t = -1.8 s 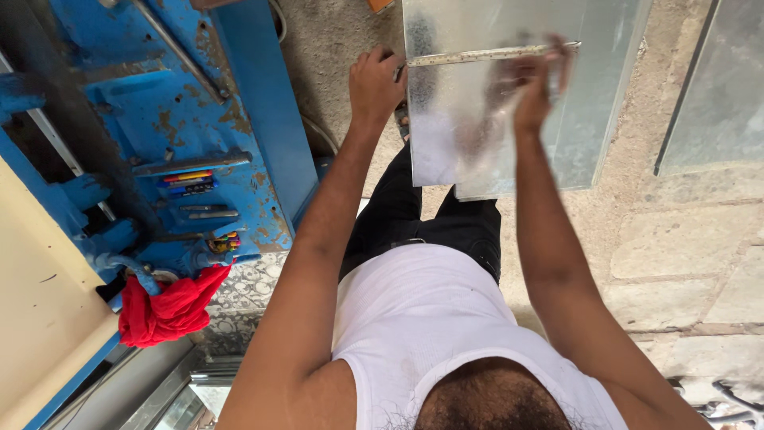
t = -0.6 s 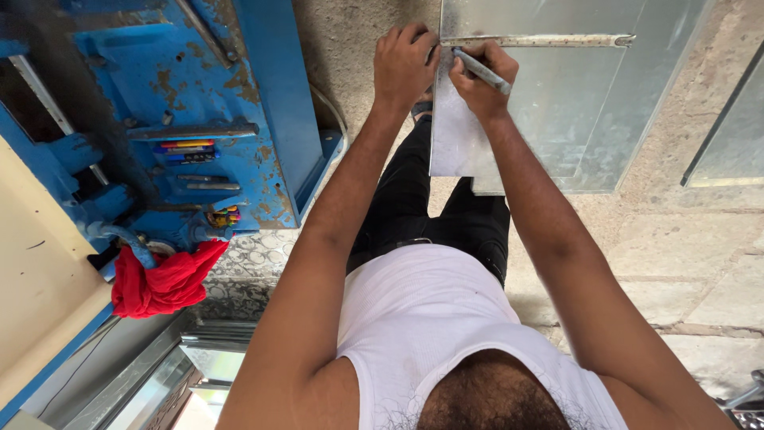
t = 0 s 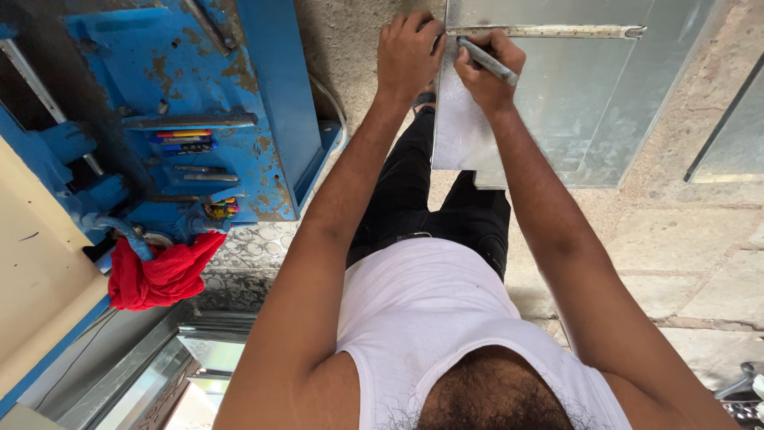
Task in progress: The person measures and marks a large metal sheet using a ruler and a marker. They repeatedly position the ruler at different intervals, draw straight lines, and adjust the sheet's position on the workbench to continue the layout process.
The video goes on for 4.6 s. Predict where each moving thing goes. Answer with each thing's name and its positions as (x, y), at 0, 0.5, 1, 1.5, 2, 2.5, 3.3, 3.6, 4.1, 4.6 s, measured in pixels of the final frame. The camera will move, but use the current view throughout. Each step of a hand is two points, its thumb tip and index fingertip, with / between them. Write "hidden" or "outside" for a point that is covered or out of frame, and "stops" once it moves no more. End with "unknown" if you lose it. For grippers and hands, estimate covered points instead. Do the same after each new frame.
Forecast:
tape measure: (535, 31) (533, 29) (533, 29) (428, 58) (445, 156) (497, 151) (673, 157) (649, 151) (653, 154) (643, 149)
gray marker: (487, 61) (488, 64) (493, 66) (551, 173) (610, 202) outside outside outside outside outside
galvanized metal sheet: (547, 84) (547, 84) (547, 84) (563, 86) (527, 36) outside outside stops
galvanized metal sheet: (737, 137) (737, 137) (737, 137) (737, 137) (737, 137) (737, 137) outside outside outside outside
left hand: (443, 37)/(439, 27) (443, 36)/(438, 29) (444, 35)/(437, 27) (421, 72)/(401, 28) (455, 173)/(441, 134) (504, 169)/(490, 132) (691, 161)/(686, 125) (674, 145)/(656, 109) (685, 139)/(669, 123) (673, 139)/(651, 123)
right hand: (463, 47)/(473, 45) (463, 51)/(471, 47) (467, 56)/(476, 53) (534, 144)/(540, 134) (617, 173)/(623, 165) outside unknown

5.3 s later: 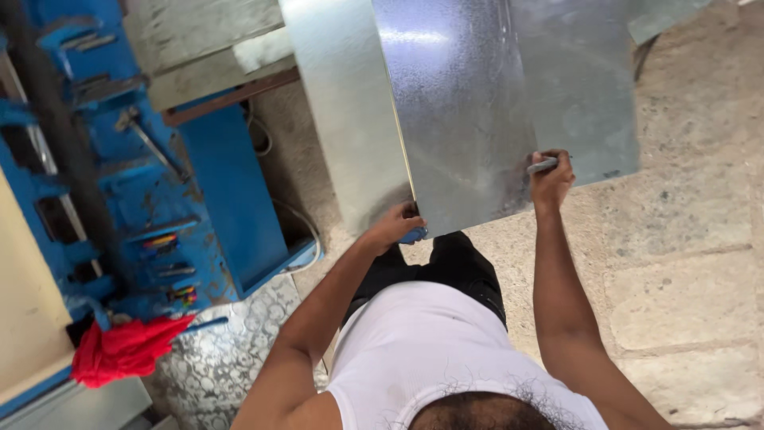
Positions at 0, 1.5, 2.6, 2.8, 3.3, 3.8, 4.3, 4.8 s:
tape measure: (412, 233) (381, 177) (366, 136) (362, 134) (371, 128) (364, 126) stops
gray marker: (546, 164) (479, 159) (449, 124) (451, 119) (451, 121) (425, 141) (343, 149) (344, 150)
galvanized metal sheet: (460, 107) (377, 138) stops
left hand: (425, 219)/(423, 211) (329, 195)/(327, 186) (305, 156)/(303, 153) (305, 152)/(302, 147) (319, 142)/(314, 137) stops
right hand: (534, 152)/(544, 152) (460, 163)/(474, 150) (442, 120)/(446, 114) (444, 112)/(450, 110) (441, 112)/(449, 111) (409, 123)/(404, 128) (328, 147)/(331, 143) (330, 148)/(332, 144)

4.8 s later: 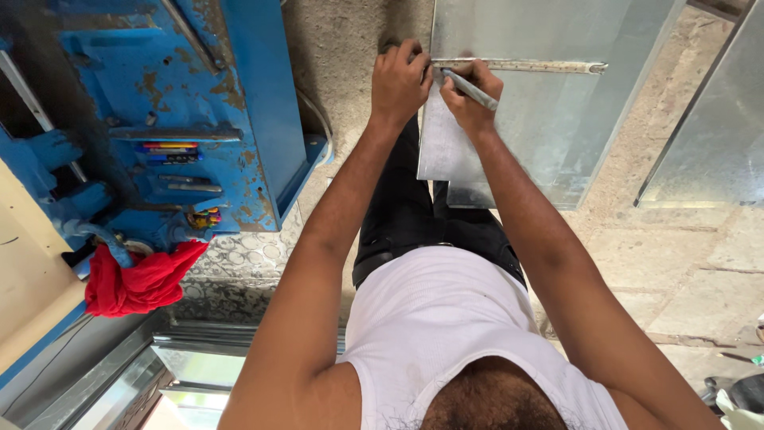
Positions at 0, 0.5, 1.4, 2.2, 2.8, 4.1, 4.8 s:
tape measure: (511, 64) (510, 69) (512, 72) (510, 72) (528, 61) (491, 178) (612, 182)
gray marker: (470, 90) (472, 93) (471, 96) (470, 95) (509, 146) (672, 241) (693, 187)
galvanized metal sheet: (531, 93) (531, 93) (531, 93) (531, 93) (531, 93) (529, 28) outside
left hand: (431, 68)/(427, 58) (432, 71)/(427, 60) (431, 71)/(426, 62) (431, 71)/(426, 62) (431, 80)/(426, 72) (495, 194)/(480, 161) (635, 167)/(626, 161)
right hand: (449, 77)/(455, 74) (449, 82)/(457, 78) (450, 85)/(457, 84) (449, 86)/(456, 83) (481, 138)/(485, 136) (687, 223)/(691, 218) (695, 181)/(706, 182)

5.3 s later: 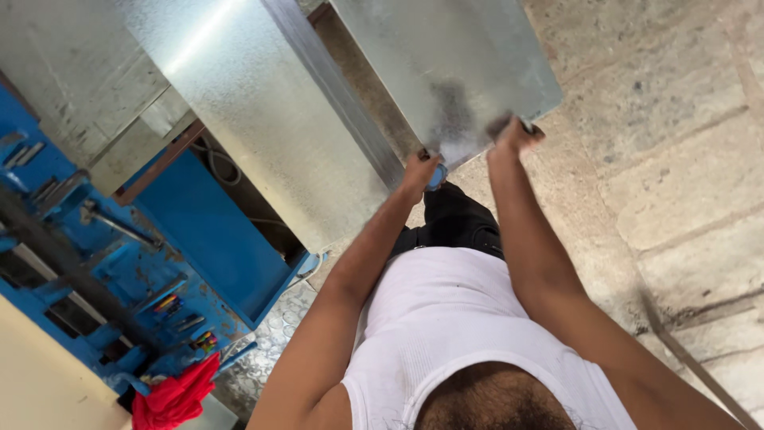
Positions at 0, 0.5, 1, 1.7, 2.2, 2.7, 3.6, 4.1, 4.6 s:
tape measure: (436, 176) (381, 209) (288, 260) (249, 250) (267, 259) (248, 187) (238, 147) (227, 142) (223, 141)
gray marker: (529, 128) (486, 175) (386, 216) (328, 248) (282, 251) (310, 133) (290, 131) (218, 173) (217, 173)
galvanized metal sheet: (448, 74) (411, 87) (293, 151) (286, 176) (265, 150) stops
left hand: (439, 155)/(440, 157) (384, 191)/(389, 184) (290, 244)/(293, 235) (253, 249)/(234, 231) (275, 273)/(256, 239) (208, 225)/(206, 221) (206, 178)/(203, 176) (200, 175)/(196, 172) (196, 173)/(193, 170)
right hand: (515, 113)/(530, 119) (469, 167)/(485, 165) (371, 208)/(380, 201) (309, 245)/(317, 239) (270, 264)/(274, 250) (304, 140)/(304, 131) (276, 120)/(281, 113) (207, 174)/(205, 169) (205, 173)/(203, 167)

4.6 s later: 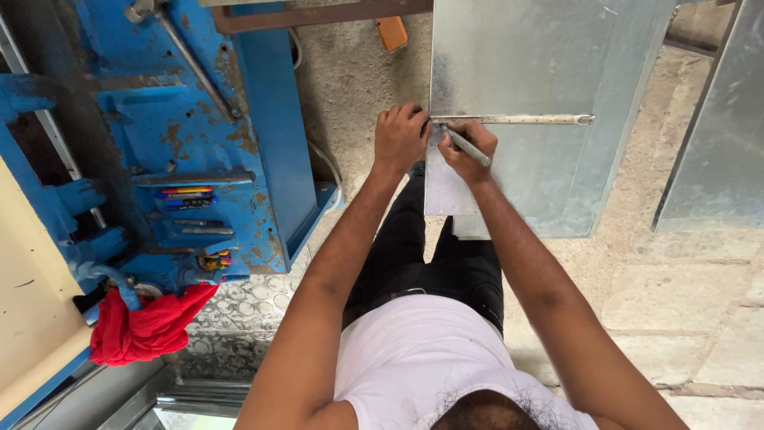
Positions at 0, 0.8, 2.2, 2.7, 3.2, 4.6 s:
tape measure: (506, 119) (506, 124) (430, 206) (445, 220) (583, 212) (621, 216)
gray marker: (467, 146) (467, 149) (543, 211) (565, 226) (689, 244) (763, 194)
galvanized metal sheet: (531, 110) (531, 110) (534, 98) (528, 105) (507, 61) (507, 61)
galvanized metal sheet: (720, 131) (720, 131) (720, 131) (720, 131) (646, 124) (700, 123)
left hand: (430, 125)/(428, 118) (431, 126)/(428, 119) (439, 217)/(430, 199) (453, 228)/(442, 212) (593, 210)/(586, 189) (641, 222)/(617, 190)
right hand: (445, 134)/(453, 128) (446, 136)/(453, 130) (532, 211)/(544, 195) (558, 224)/(569, 209) (680, 235)/(698, 237) outside

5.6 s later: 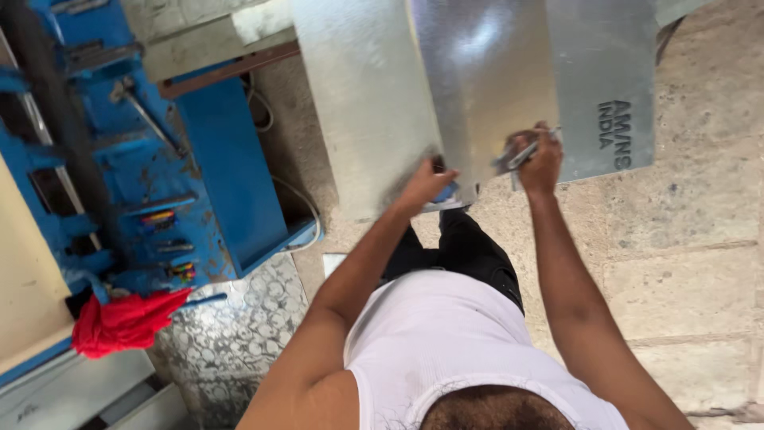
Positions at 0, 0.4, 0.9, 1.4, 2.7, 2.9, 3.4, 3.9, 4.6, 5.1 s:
tape measure: (443, 190) (321, 203) (353, 194) (359, 151) (381, 109) (378, 102) (375, 98) (377, 98) (379, 100) (378, 106)
gray marker: (525, 153) (416, 184) (385, 186) (455, 142) (449, 118) (376, 132) (349, 127) (350, 128) (354, 130) (371, 134)
galvanized metal sheet: (487, 90) (370, 106) stops
left hand: (456, 169)/(447, 161) (334, 190)/(327, 182) (347, 207)/(345, 152) (305, 164)/(308, 156) (328, 125)/(326, 119) (327, 124)/(324, 117) (324, 120)/(323, 113) (326, 121)/(324, 114) (329, 123)/(326, 115) (326, 126)/(324, 122)
right hand: (518, 136)/(536, 124) (410, 184)/(410, 169) (367, 182)/(375, 179) (431, 146)/(443, 135) (438, 102)/(436, 97) (358, 118)/(356, 117) (335, 122)/(335, 115) (336, 122)/(336, 116) (339, 125)/(339, 120) (351, 133)/(353, 131)

